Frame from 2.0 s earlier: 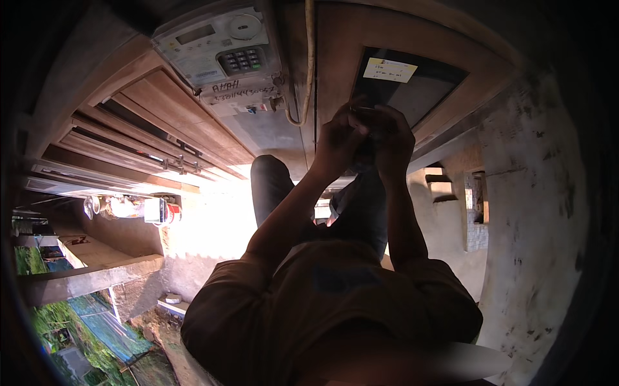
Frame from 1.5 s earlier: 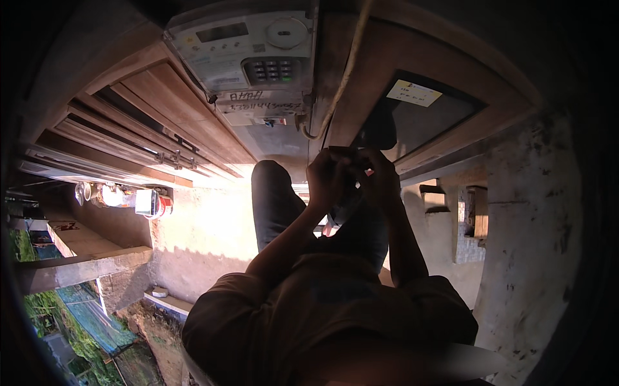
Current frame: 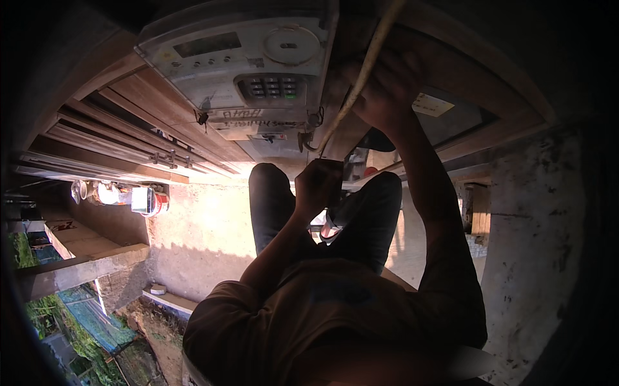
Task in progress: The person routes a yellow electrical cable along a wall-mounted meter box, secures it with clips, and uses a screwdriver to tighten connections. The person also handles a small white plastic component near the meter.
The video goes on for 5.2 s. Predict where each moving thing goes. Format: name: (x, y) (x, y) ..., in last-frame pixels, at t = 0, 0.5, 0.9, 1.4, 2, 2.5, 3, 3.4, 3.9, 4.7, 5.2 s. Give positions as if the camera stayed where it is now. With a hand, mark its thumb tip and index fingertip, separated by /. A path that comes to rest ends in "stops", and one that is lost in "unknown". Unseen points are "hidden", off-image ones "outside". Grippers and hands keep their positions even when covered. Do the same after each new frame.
small dark brown box: (332, 180) (325, 183) (328, 181) (328, 183) (321, 183) (310, 188) (306, 187) (308, 187) (308, 188) (307, 189) (327, 188)
left hand: (336, 171)/(337, 169) (330, 171)/(328, 169) (332, 170)/(331, 170) (333, 172)/(332, 172) (324, 172)/(322, 170) (313, 177)/(312, 176) (310, 176)/(310, 174) (311, 177)/(309, 174) (312, 176)/(312, 174) (311, 177)/(309, 176) (336, 184)/(321, 155)
right hand: (337, 72)/(346, 63) (351, 61)/(359, 50) (349, 65)/(355, 56) (355, 78)/(353, 72) (388, 53)/(384, 46) (372, 56)/(371, 51) (388, 53)/(383, 47) (386, 50)/(387, 42) (363, 46)/(357, 32) (376, 51)/(364, 40) (386, 48)/(389, 44)

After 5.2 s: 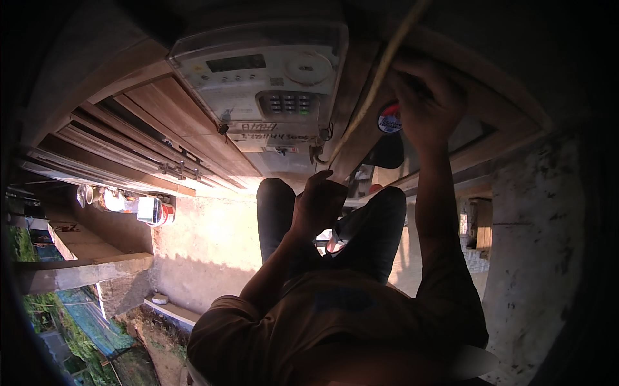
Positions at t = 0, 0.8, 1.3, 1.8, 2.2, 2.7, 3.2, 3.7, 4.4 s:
small dark brown box: (334, 201) (374, 164) stops
black tape roll with red and blue label: (391, 118) (368, 110) (362, 104) (364, 105) (381, 101) (363, 102) (365, 109) (380, 109) hidden
left hand: (342, 197)/(329, 170) (384, 166)/(351, 125) (382, 171)/(351, 128) (388, 172)/(355, 130) stops
right hand: (389, 68)/(391, 65) (374, 67)/(375, 61) (363, 86)/(376, 66) (374, 77)/(385, 59) (380, 72)/(393, 57) (368, 78)/(366, 67) (380, 77)/(382, 65) (374, 83)/(378, 73) (359, 91)/(361, 70)

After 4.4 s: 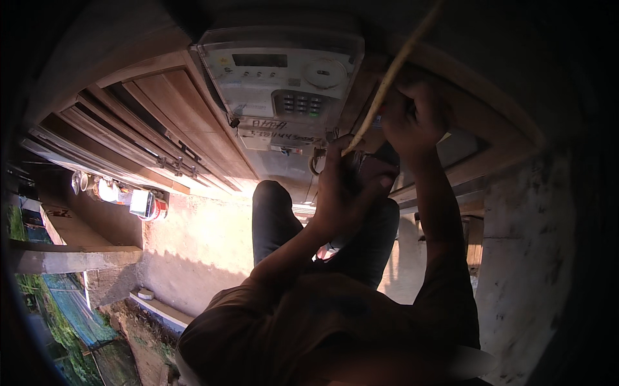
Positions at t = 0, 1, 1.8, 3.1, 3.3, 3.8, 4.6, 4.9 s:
black tape roll with red and blue label: hidden (365, 118) (368, 125) (362, 126) (361, 127) stops
right hand: (364, 101)/(368, 81) (360, 99)/(366, 65) (360, 109)/(365, 81) (392, 94)/(400, 87) (384, 96)/(386, 90) (372, 93)/(388, 87) (366, 99)/(378, 88) (364, 101)/(380, 82)

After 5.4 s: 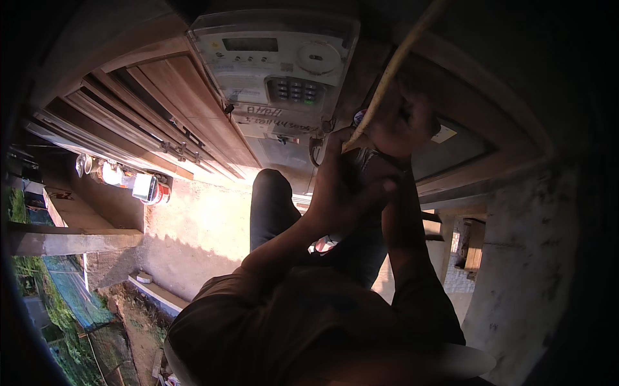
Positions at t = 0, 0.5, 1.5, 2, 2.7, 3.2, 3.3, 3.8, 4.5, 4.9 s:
black tape roll with red and blue label: (361, 119) (358, 118) (374, 126) (363, 117) (362, 123) (360, 124) (366, 123) (357, 115) (354, 116) (380, 123)
right hand: (377, 87)/(381, 81) (379, 88)/(390, 78) (392, 93)/(403, 85) (386, 92)/(396, 82) (376, 93)/(387, 83) (352, 105)/(378, 84) (349, 105)/(377, 82) (377, 89)/(385, 83) (358, 97)/(386, 76) (358, 102)/(378, 76)

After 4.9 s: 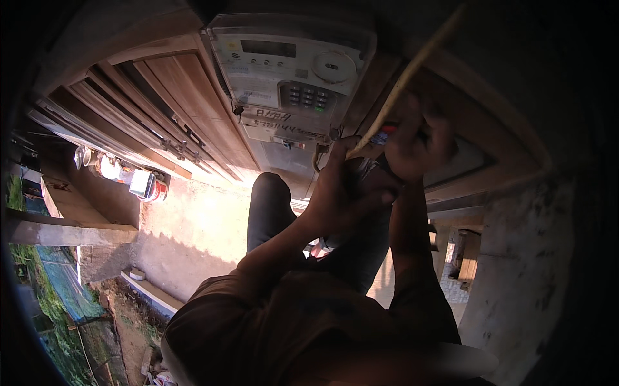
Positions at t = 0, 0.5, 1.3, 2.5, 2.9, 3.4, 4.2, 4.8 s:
black tape roll with red and blue label: (385, 133) (354, 123) (368, 132) hidden (376, 146) (372, 139) (364, 127) hidden
right hand: (364, 111)/(386, 88) (384, 95)/(391, 95) (388, 101)/(393, 103) (374, 105)/(381, 97) (376, 110)/(392, 93) (374, 104)/(389, 91) (370, 103)/(377, 89) (368, 105)/(369, 97)

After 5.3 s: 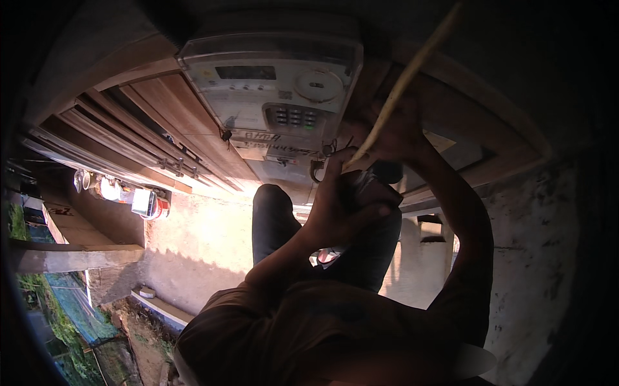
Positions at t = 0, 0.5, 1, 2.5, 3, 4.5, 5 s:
small dark brown box: (372, 191) (375, 190) (370, 193) (361, 207) (323, 187) (343, 213) (342, 212)
left hand: (385, 211)/(363, 155) (385, 212)/(360, 154) (383, 212)/(361, 154) (376, 208)/(348, 161) (347, 202)/(298, 146) (358, 227)/(331, 180) (357, 229)/(329, 177)
right hand: (355, 134)/(352, 122) (354, 118)/(356, 111) (351, 116)/(355, 107) (422, 93)/(426, 88) (393, 72)/(395, 64) (413, 82)/(413, 70) (404, 83)/(402, 65)

